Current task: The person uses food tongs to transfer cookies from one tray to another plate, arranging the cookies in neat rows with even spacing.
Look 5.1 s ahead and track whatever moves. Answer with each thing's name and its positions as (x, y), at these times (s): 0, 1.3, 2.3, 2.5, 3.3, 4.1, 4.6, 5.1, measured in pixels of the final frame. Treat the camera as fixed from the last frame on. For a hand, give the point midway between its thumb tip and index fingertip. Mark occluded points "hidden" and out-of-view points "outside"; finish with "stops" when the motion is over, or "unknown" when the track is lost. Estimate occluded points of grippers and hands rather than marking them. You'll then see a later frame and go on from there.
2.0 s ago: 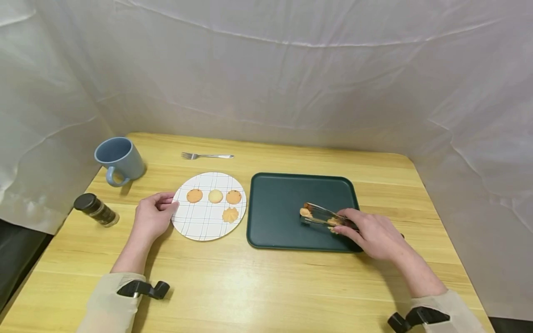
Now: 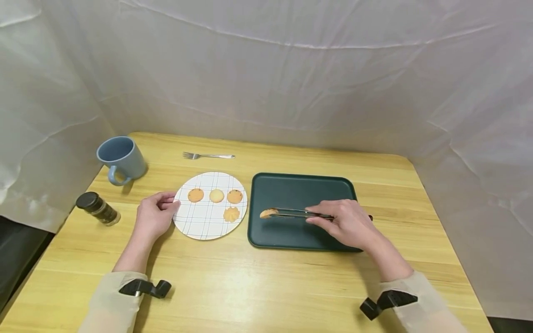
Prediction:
metal food tongs: (306, 214) (247, 212) (238, 210) (238, 210) (237, 208) (259, 208) (291, 205) (320, 207)
flower-shaped cookie: (268, 214) (214, 215) (210, 213) stops
right hand: (309, 217) (252, 213) (241, 210) (240, 210) (237, 209) (264, 210) (293, 209) (321, 211)

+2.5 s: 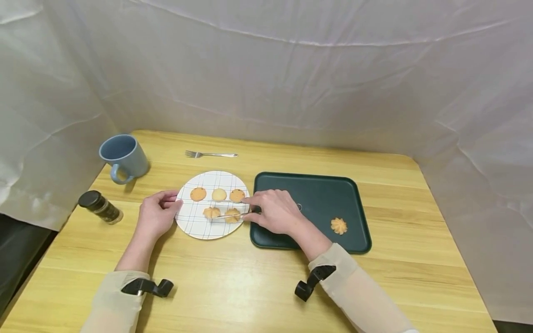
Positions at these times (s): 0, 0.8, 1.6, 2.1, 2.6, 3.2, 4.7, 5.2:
metal food tongs: (241, 210) (240, 208) (261, 207) (294, 205) (323, 208) (353, 214) (368, 229) (362, 223)
flower-shaped cookie: (339, 226) (339, 226) (339, 226) (339, 226) (339, 226) (339, 226) (337, 220) (331, 214)
right hand: (243, 209) (240, 209) (267, 210) (296, 209) (324, 212) (353, 218) (367, 233) (364, 226)

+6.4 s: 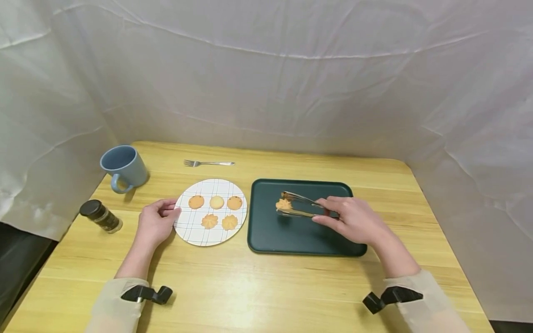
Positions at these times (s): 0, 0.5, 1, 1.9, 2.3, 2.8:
metal food tongs: (313, 209) (296, 207) (272, 207) (235, 210) (224, 212) (217, 214)
flower-shaped cookie: (284, 205) (267, 206) (243, 206) (209, 214) (199, 217) (193, 218)
right hand: (316, 213) (299, 211) (274, 210) (239, 213) (232, 219) (226, 220)

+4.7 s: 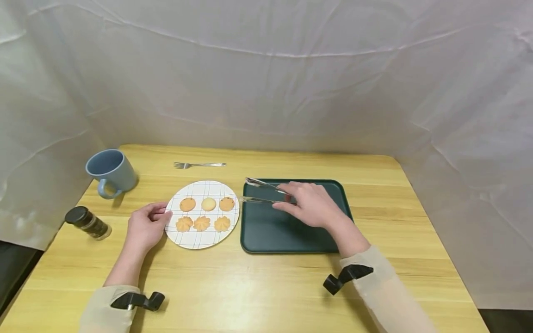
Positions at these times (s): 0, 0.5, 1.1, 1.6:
metal food tongs: (275, 195) (314, 187) (356, 188) (378, 203)
right hand: (276, 197) (317, 192) (359, 199) (378, 208)

